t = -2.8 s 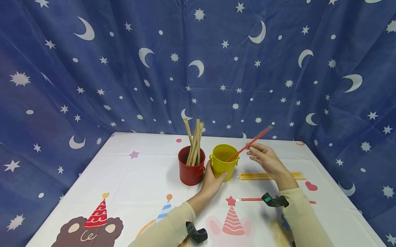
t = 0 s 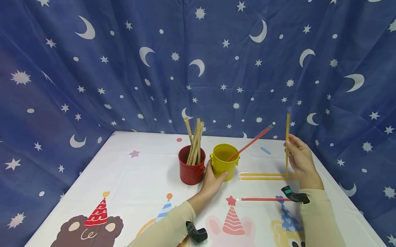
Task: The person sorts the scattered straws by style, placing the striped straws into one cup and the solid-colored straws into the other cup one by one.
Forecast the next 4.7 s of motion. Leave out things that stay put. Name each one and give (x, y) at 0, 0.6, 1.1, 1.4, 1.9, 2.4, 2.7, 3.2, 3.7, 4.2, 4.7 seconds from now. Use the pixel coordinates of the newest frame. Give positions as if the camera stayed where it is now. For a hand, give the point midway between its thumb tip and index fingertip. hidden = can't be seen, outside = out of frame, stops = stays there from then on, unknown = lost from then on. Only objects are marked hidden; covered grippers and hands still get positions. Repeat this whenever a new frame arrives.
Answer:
yellow wrapped straw: (288, 143) (297, 134) (298, 134) (298, 133) (288, 135) (279, 134) (274, 135) (268, 137) (259, 139) (251, 142) (247, 145)
right hand: (285, 138) (295, 130) (296, 130) (296, 129) (288, 131) (279, 131) (274, 132) (269, 132) (258, 137) (247, 144) (243, 148)

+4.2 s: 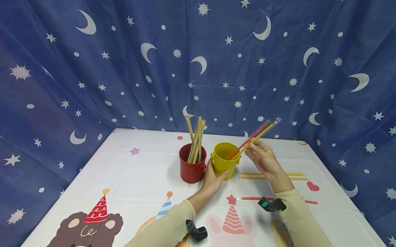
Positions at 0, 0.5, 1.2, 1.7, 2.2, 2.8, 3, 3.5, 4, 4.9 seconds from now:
right hand: (248, 143) (245, 147) (244, 147) (249, 146) (254, 144) (263, 152) (263, 159) (264, 168) (260, 173) (263, 172)

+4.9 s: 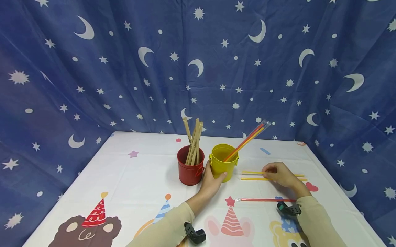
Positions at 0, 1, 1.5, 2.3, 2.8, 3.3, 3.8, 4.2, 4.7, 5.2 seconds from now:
yellow wrapped straw: (272, 174) (274, 164) (278, 149) (278, 136) (280, 135) (277, 136) (275, 136) (265, 139) (261, 140) (251, 143)
right hand: (261, 174) (267, 162) (275, 149) (278, 135) (281, 130) (280, 130) (275, 132) (269, 134) (263, 137) (251, 142)

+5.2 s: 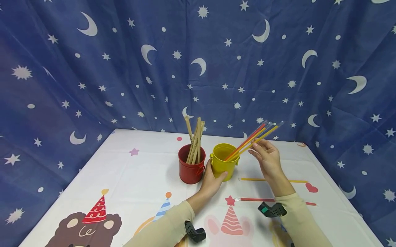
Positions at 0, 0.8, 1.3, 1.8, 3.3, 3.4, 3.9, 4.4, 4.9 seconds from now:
right hand: (253, 142) (245, 148) (244, 149) (244, 149) (262, 164) (263, 167) (261, 173) (259, 180) (260, 181)

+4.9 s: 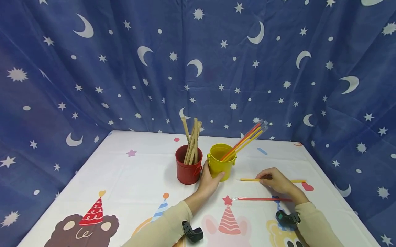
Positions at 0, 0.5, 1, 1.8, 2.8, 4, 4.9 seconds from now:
yellow wrapped straw: (272, 180) (274, 179) (274, 177) (276, 166) (273, 143) (274, 136) (255, 143)
right hand: (257, 180) (258, 177) (258, 173) (266, 158) (277, 134) (281, 132) (259, 139)

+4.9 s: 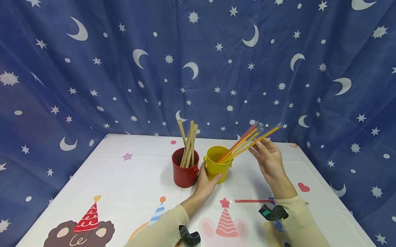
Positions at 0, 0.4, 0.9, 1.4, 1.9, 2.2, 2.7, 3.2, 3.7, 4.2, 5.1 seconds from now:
yellow wrapped straw: (251, 145) (244, 147) (241, 149) stops
right hand: (255, 140) (246, 144) (242, 147) (243, 146) (245, 147) (247, 147) (257, 143) (260, 161) (261, 188) (258, 199) (257, 198)

